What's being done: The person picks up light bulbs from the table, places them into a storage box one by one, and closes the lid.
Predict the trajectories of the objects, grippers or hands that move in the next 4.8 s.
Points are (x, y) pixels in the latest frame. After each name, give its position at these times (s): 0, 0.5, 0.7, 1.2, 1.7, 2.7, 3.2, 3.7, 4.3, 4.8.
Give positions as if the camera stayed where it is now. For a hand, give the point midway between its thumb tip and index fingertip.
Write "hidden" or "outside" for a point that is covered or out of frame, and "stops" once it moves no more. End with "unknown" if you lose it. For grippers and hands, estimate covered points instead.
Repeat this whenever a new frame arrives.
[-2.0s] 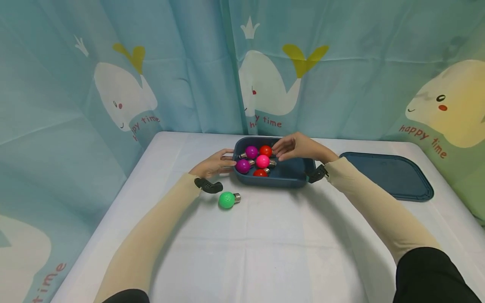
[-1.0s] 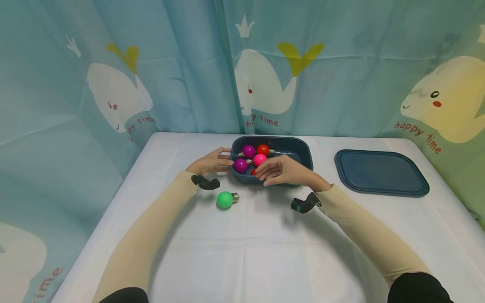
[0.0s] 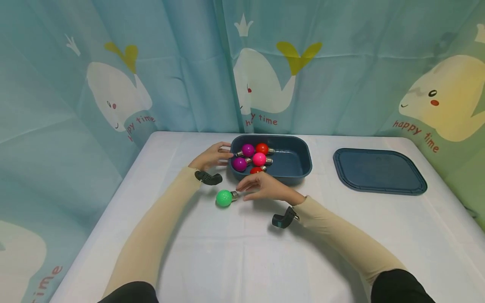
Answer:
green light bulb: (225, 199) (225, 199) (225, 199) (225, 199) (225, 199) (228, 201) (232, 200) (238, 196) (253, 176) (270, 152)
right hand: (240, 196) (235, 195) (233, 197) (230, 199) (231, 199) (235, 199) (238, 196) (244, 191) (260, 172) (276, 147)

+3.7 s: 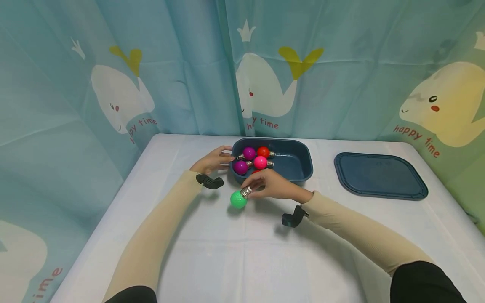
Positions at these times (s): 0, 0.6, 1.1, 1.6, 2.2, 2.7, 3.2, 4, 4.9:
green light bulb: (239, 199) (255, 179) (271, 155) (277, 152) (276, 160) (274, 168) stops
right hand: (245, 194) (261, 174) (278, 150) (281, 145) (279, 153) (278, 161) (279, 165) (279, 164) (284, 156)

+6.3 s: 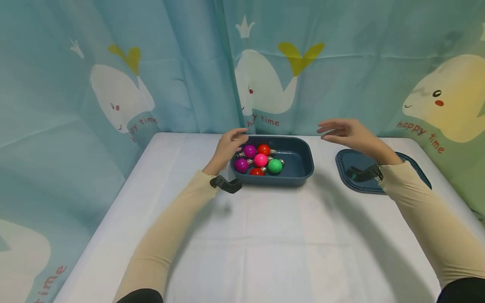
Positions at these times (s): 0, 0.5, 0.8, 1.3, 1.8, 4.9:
dark blue storage box lid: (379, 171) (379, 171) (379, 171) (379, 171) (379, 171) (388, 158)
left hand: (248, 133) (292, 137) (314, 141) (340, 154) (344, 160) (342, 160)
right hand: (321, 132) (352, 131) (372, 134) (400, 140) (419, 151) (434, 161)

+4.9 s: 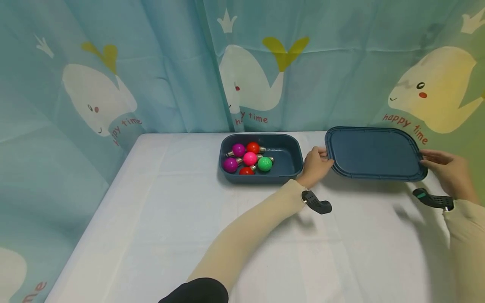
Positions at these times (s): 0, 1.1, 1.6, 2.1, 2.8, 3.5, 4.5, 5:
dark blue storage box lid: (375, 153) (368, 138) (364, 126) (348, 120) (315, 126) (285, 136) (263, 147) (261, 150)
left hand: (330, 156) (324, 139) (310, 125) (291, 119) (267, 120) (239, 131) (221, 142) (218, 145)
right hand: (419, 153) (420, 138) (415, 129) unknown

